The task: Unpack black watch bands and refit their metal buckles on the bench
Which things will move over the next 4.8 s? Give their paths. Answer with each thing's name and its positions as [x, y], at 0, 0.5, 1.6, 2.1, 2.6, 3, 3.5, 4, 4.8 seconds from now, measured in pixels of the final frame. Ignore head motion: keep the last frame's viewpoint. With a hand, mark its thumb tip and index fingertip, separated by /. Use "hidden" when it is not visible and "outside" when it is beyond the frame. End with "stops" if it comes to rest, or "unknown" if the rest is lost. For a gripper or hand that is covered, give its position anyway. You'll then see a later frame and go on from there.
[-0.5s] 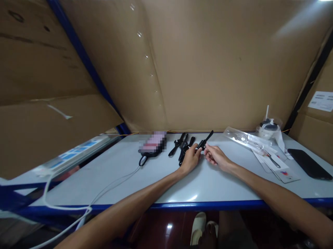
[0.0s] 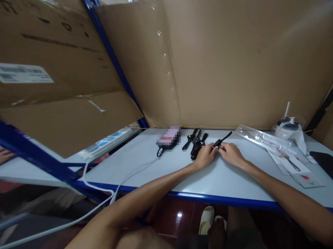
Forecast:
right hand: [220, 149]/[220, 153] [218, 149]/[220, 154] [216, 150]/[218, 153] [217, 150]/[218, 152] [216, 143]/[218, 151] [216, 146]/[219, 151] [221, 147]/[215, 148] [220, 147]/[212, 145] [218, 147]/[211, 143]

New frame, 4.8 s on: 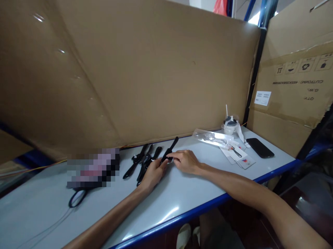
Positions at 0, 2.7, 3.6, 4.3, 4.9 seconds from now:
black watch band: [168, 154] [163, 156] [152, 157] [145, 163] [200, 152]
right hand: [175, 158]/[165, 157] [177, 158]/[171, 159] [186, 150]/[187, 152] [172, 143]/[174, 154] [192, 147]/[195, 150]

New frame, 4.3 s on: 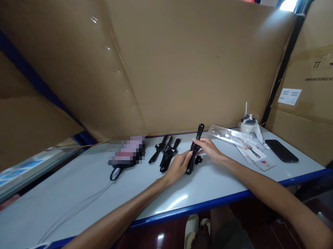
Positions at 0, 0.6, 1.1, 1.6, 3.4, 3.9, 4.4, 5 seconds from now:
black watch band: [195, 148] [218, 148] [216, 149] [218, 152] stops
black watch band: [172, 152] [172, 152] [177, 148] [184, 152] [186, 144] [191, 145] [189, 144] [186, 144]
left hand: [195, 153]/[193, 163] [176, 154]/[173, 154] [178, 156]/[176, 155] [180, 157]/[176, 153] [186, 151]/[183, 157] [192, 150]/[189, 155] [192, 149]/[192, 154] [189, 145]/[188, 155]
right hand: [192, 136]/[193, 146] [208, 143]/[210, 146] [209, 138]/[210, 140] [206, 138]/[206, 142] [189, 142]/[187, 153] [190, 144]/[191, 150] [192, 146]/[194, 149] [198, 145]/[192, 144]

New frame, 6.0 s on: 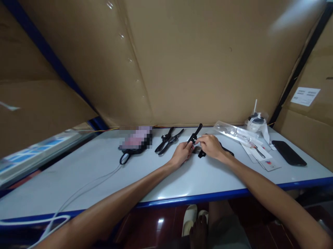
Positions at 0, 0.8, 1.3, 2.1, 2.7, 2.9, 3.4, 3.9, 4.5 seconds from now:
left hand: [194, 141]/[193, 148] [195, 141]/[193, 149] [196, 141]/[194, 148] [196, 141]/[192, 146] [197, 141]/[193, 146] [197, 141]/[193, 146] [195, 139]/[191, 146] [193, 139]/[188, 144] [188, 144]/[186, 137]
right hand: [202, 142]/[195, 144] [203, 141]/[196, 143] [202, 141]/[194, 139] [202, 141]/[196, 140] [200, 143]/[196, 143] [199, 143]/[197, 142] [201, 145]/[197, 146] [199, 145]/[196, 144] [205, 146]/[203, 150]

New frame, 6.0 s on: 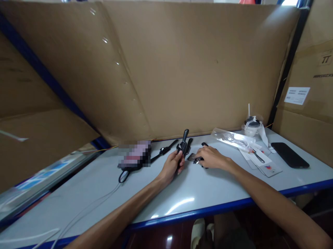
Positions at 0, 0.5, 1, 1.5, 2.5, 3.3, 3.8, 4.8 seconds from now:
black watch band: [183, 146] [198, 148] stops
left hand: [186, 150]/[182, 157] [199, 154]/[196, 159] stops

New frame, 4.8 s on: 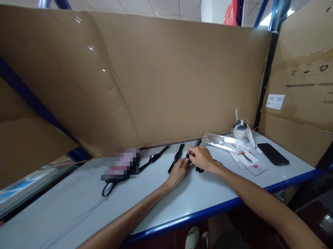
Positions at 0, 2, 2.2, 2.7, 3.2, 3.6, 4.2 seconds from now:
right hand: [191, 154]/[187, 153] [191, 155]/[187, 156] [189, 156]/[187, 158] [195, 151]/[191, 153] [199, 155]/[195, 157] [191, 155]/[191, 156] [204, 152]/[205, 155]

